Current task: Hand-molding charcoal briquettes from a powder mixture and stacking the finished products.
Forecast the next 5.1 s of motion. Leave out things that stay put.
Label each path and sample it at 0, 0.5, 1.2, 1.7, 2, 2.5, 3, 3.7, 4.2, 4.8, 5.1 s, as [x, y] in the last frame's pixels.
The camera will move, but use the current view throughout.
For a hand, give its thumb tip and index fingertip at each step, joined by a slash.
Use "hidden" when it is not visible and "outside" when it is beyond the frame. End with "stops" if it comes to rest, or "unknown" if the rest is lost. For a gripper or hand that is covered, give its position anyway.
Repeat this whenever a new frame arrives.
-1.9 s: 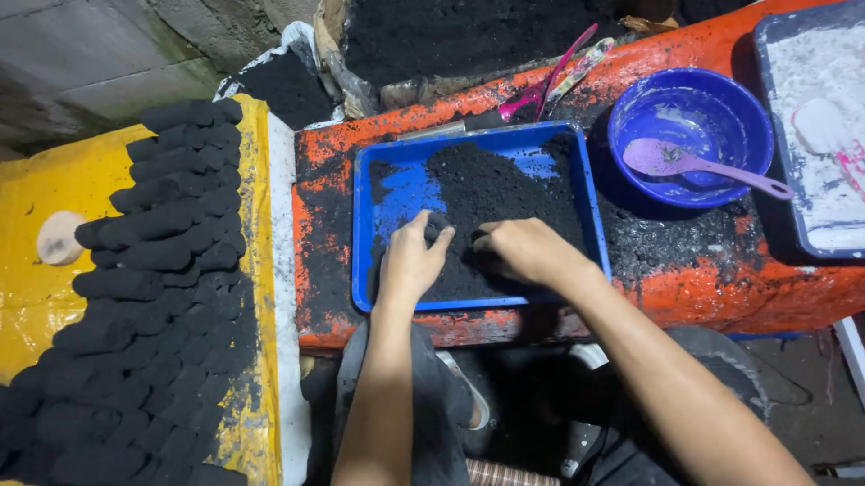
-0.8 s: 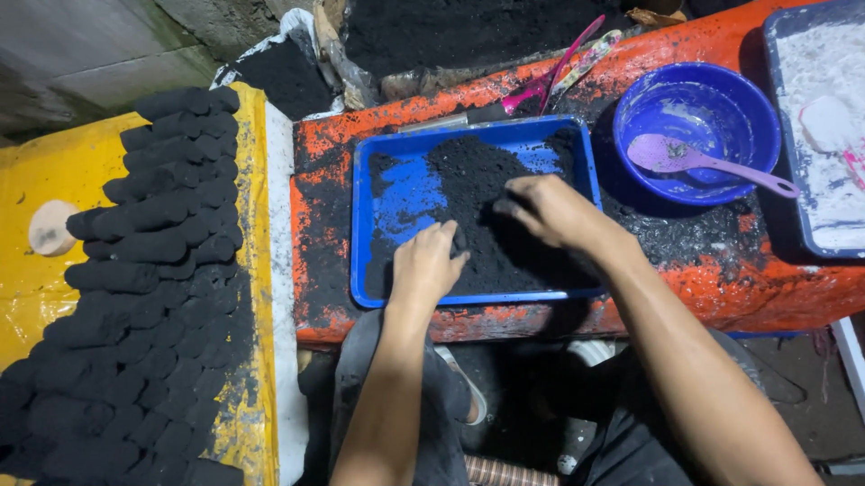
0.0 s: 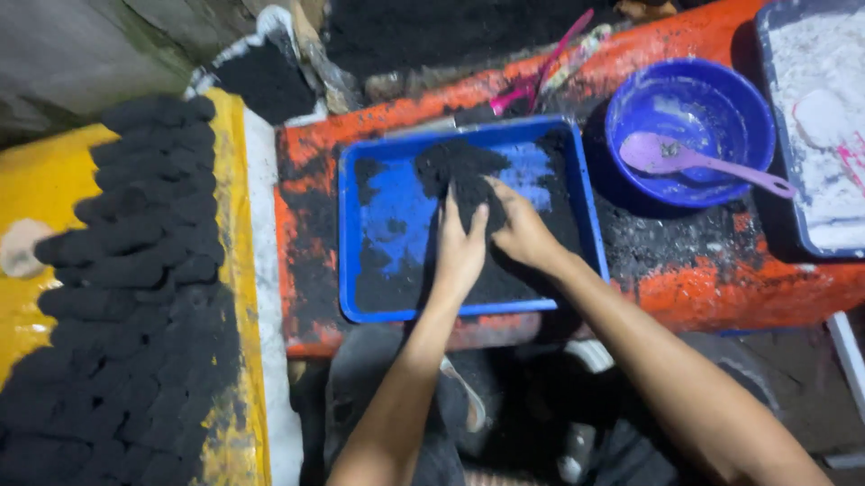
black charcoal powder mixture: [473, 200] [480, 217] [491, 229] [501, 228] [493, 216] [479, 219] [490, 230] [485, 223] [484, 227] [467, 194] [467, 205]
left hand: [486, 207]/[459, 183] [467, 218]/[467, 221] [469, 238]/[458, 237] [530, 260]/[491, 207] [493, 217]/[462, 198] [449, 203]/[440, 206] [466, 223]/[465, 245] [457, 235]/[454, 221] [455, 236]/[452, 223] [479, 205]/[447, 180] [462, 202]/[442, 185]
right hand: [480, 235]/[475, 187] [518, 230]/[518, 222] [543, 257]/[529, 198] [508, 275]/[515, 208] [510, 249]/[507, 206] [495, 201]/[497, 197] [539, 224]/[540, 208] [519, 277]/[510, 251] [520, 221]/[516, 210] [462, 251]/[481, 177] [465, 226]/[475, 181]

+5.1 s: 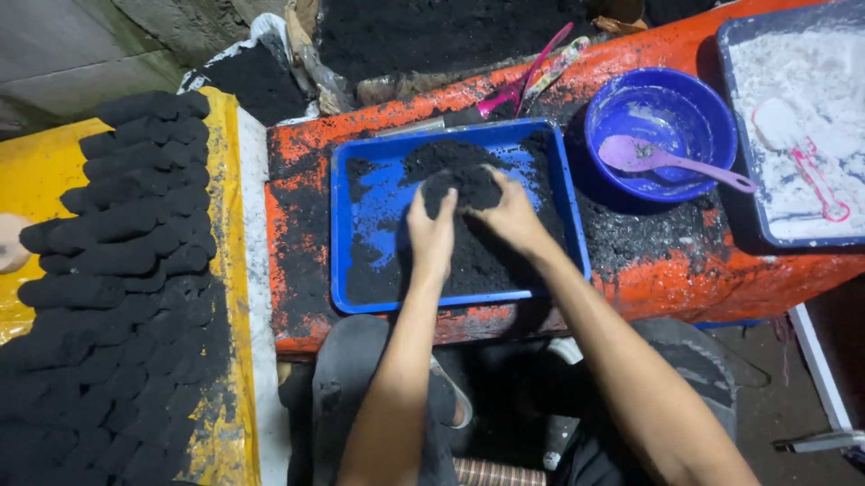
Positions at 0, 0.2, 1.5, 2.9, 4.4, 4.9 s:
black charcoal powder mixture: [459, 196] [468, 201] [475, 218] [464, 182] [459, 182] [479, 205]
left hand: [456, 191]/[436, 176] [452, 190]/[433, 175] [440, 214]/[423, 183] [456, 189]/[439, 179] [451, 162]/[447, 175] [459, 170]/[433, 171]
right hand: [457, 216]/[467, 174] [474, 205]/[484, 166] [542, 233]/[548, 213] [463, 179]/[462, 174] [477, 166]/[471, 178] [500, 165]/[521, 168]

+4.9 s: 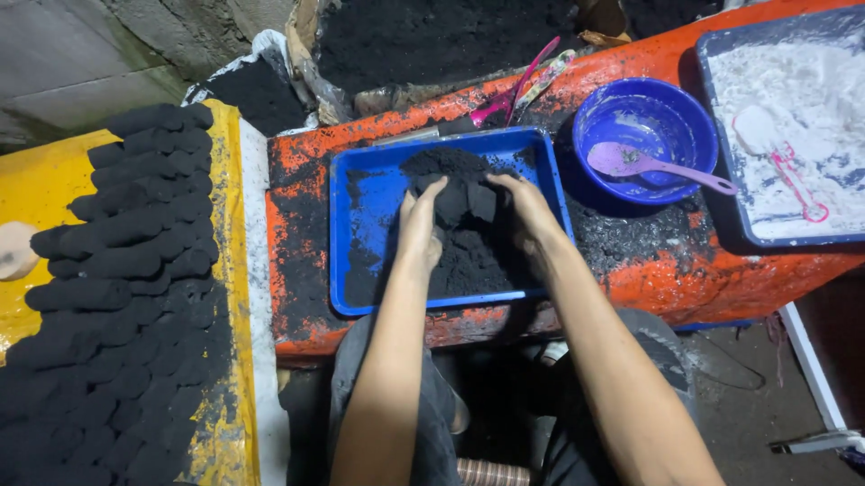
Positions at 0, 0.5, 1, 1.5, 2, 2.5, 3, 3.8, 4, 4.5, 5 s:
black charcoal powder mixture: [466, 209] [462, 206] [465, 210] [457, 200] [444, 194] [446, 198] [451, 196] [448, 193] [460, 207] [471, 211] [469, 214]
left hand: [445, 176]/[421, 178] [455, 198]/[417, 175] [443, 173]/[440, 178] [428, 183]/[435, 189] [418, 186]/[413, 200] [428, 186]/[423, 197] [446, 188]/[440, 193] [445, 180]/[445, 181] [440, 178]/[451, 190] [466, 198]/[446, 181] [459, 212]/[443, 185]
right hand: [485, 170]/[507, 173] [480, 192]/[498, 172] [478, 178]/[493, 159] [469, 176]/[468, 178] [445, 202]/[451, 202] [443, 189]/[456, 197] [460, 178]/[470, 171] [458, 171]/[447, 159] [468, 168]/[461, 158] [492, 168]/[487, 161] [485, 186]/[485, 181]

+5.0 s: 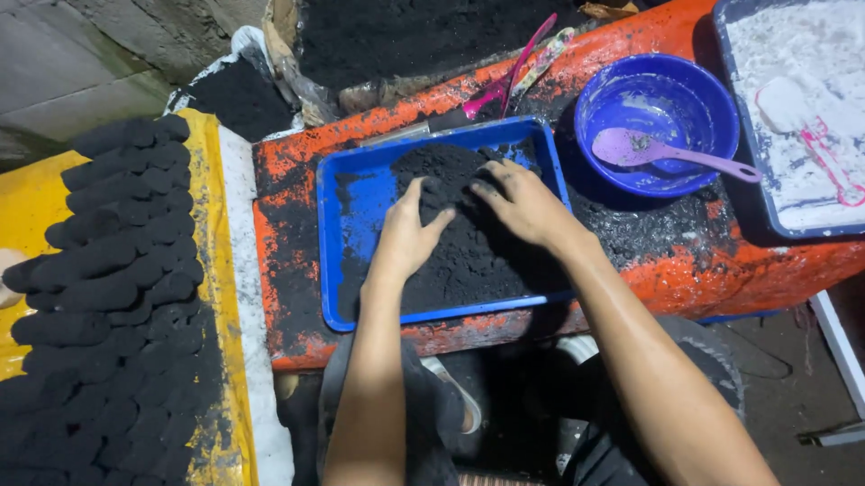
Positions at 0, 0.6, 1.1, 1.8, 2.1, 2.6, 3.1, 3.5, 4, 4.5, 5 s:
black charcoal powder mixture: [462, 216] [455, 217] [450, 223] [463, 208] [458, 218] [458, 222] [445, 199] [441, 209] [448, 218] stops
left hand: [450, 215]/[433, 186] [432, 198]/[427, 227] [425, 210]/[420, 234] [464, 275]/[449, 208] [450, 237]/[446, 221] [425, 211]/[407, 202] [436, 195]/[420, 182] [401, 195]/[391, 194] [428, 205]/[420, 202] [448, 245]/[446, 215] [430, 222]/[416, 213]
right hand: [478, 185]/[479, 178] [468, 238]/[461, 209] [486, 213]/[479, 188] [482, 228]/[479, 210] [482, 213]/[479, 185] [487, 188]/[495, 177] [443, 189]/[457, 172] [448, 163]/[451, 167] [473, 194]/[467, 173] [478, 191]/[481, 164] [476, 203]/[478, 169]

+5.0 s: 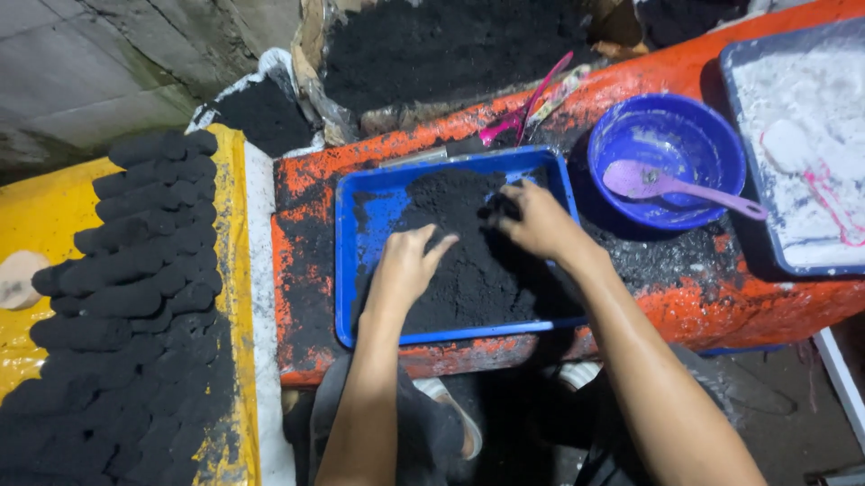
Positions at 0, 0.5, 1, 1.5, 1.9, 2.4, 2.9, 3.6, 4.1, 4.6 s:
black charcoal powder mixture: [470, 243] [460, 226] [460, 237] [473, 229] [472, 231] [471, 236] [469, 241] stops
left hand: [454, 241]/[439, 232] [428, 222]/[421, 219] [423, 227]/[404, 203] [516, 275]/[470, 209] [473, 260]/[481, 222] [450, 226]/[448, 217] [438, 234]/[428, 225] [429, 238]/[424, 240] [423, 239]/[420, 228] [425, 247]/[420, 246]
right hand: [498, 224]/[500, 192] [458, 265]/[443, 224] [474, 216]/[478, 180] [498, 204]/[490, 177] [489, 201]/[490, 187] [501, 214]/[493, 194] [507, 215]/[504, 194] [485, 232]/[484, 214] [511, 249]/[519, 230] [503, 226]/[509, 211]

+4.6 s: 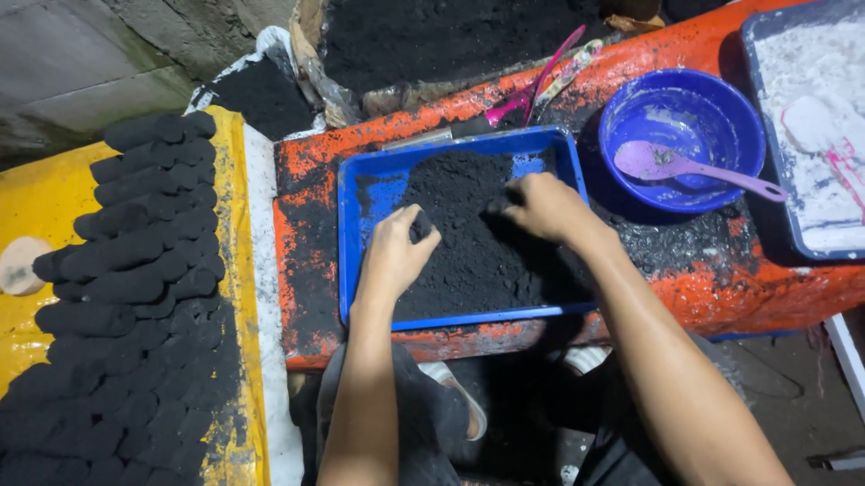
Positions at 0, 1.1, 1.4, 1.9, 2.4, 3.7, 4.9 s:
left hand: [431, 234]/[425, 233] [415, 231]/[408, 212] [427, 234]/[420, 216] [439, 227]/[430, 220] [465, 271]/[457, 219] [454, 245]/[442, 238] [461, 233]/[442, 208]
right hand: [511, 213]/[516, 197] [514, 214]/[510, 183] [514, 209]/[509, 180] [515, 211]/[509, 181] [526, 266]/[515, 225] [521, 241]/[524, 213] [488, 232]/[498, 196]

